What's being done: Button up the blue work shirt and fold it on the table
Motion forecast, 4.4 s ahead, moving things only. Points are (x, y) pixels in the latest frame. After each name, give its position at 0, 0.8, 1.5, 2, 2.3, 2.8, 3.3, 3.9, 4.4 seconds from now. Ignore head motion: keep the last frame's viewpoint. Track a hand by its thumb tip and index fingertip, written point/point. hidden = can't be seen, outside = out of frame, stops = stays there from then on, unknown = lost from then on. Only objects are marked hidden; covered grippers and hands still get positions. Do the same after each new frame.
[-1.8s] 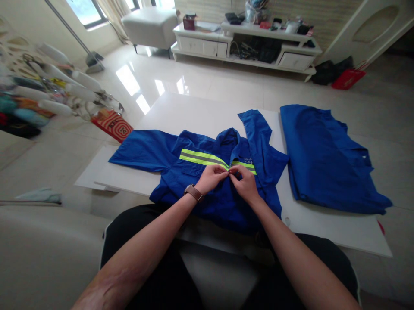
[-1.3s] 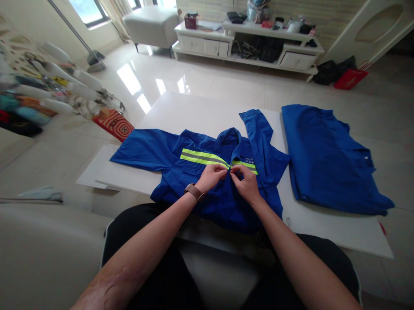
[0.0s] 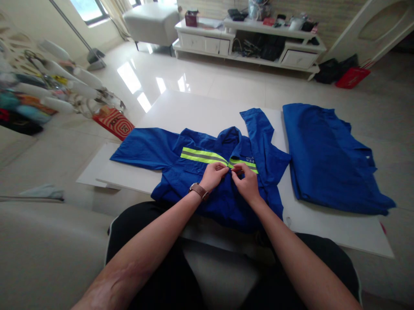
blue work shirt with reflective stripes: (219, 183) (219, 183) (219, 184) (218, 182) (220, 181) (221, 181) (220, 181) (212, 167) (204, 170)
left hand: (230, 169)/(228, 170) (229, 171)/(226, 167) (230, 176)/(229, 169) (215, 155)/(213, 153) (223, 141)/(217, 139) (216, 127)/(209, 122) (214, 148)/(216, 138) (221, 158)/(228, 142) (228, 205)/(239, 185)
right hand: (234, 172)/(232, 168) (233, 172)/(230, 170) (234, 170)/(235, 173) (243, 162)/(242, 162) (235, 145)/(239, 149) (249, 136)/(247, 140) (236, 156)/(234, 147) (250, 130)/(252, 130) (332, 176)/(333, 178)

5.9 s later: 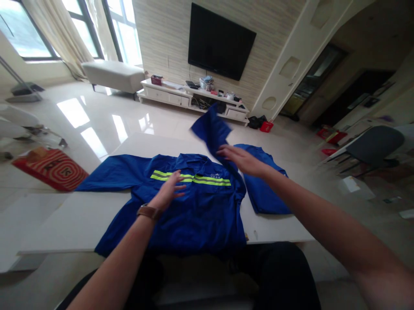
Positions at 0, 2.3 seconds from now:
left hand: (181, 179)/(184, 174) (184, 188)/(193, 182)

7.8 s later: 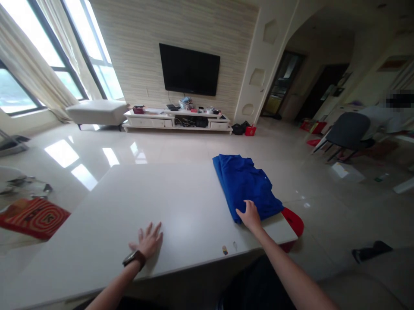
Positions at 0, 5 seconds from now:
blue work shirt with reflective stripes: (249, 185) (60, 208)

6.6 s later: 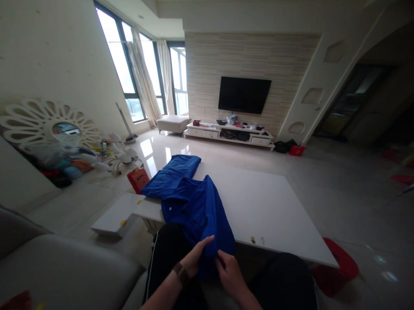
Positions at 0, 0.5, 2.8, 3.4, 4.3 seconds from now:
blue work shirt with reflective stripes: (202, 217) (215, 231) (258, 92) (240, 207) (232, 210)
right hand: (213, 260)/(211, 267) (230, 245)/(220, 237) (341, 110)/(353, 96) (279, 246)/(275, 235) (250, 212)/(250, 214)

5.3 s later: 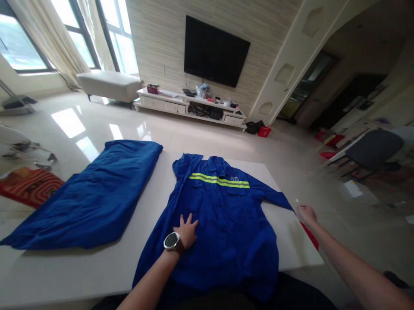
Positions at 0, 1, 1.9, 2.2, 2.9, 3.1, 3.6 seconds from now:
blue work shirt with reflective stripes: (213, 224) (209, 217) (214, 222) (205, 217) (199, 197) (200, 198) (207, 200)
left hand: (193, 237)/(199, 220) (193, 239)/(195, 232) (195, 243)/(195, 236) (195, 242)/(196, 235) (191, 241)/(194, 227) (196, 244)/(201, 226) (219, 232)/(217, 251)
right hand: (293, 203)/(289, 202) (167, 153)/(167, 150) (211, 250)/(208, 221) (206, 207)/(208, 195) (204, 185)/(203, 180) (217, 232)/(217, 224) (222, 228)/(220, 229)

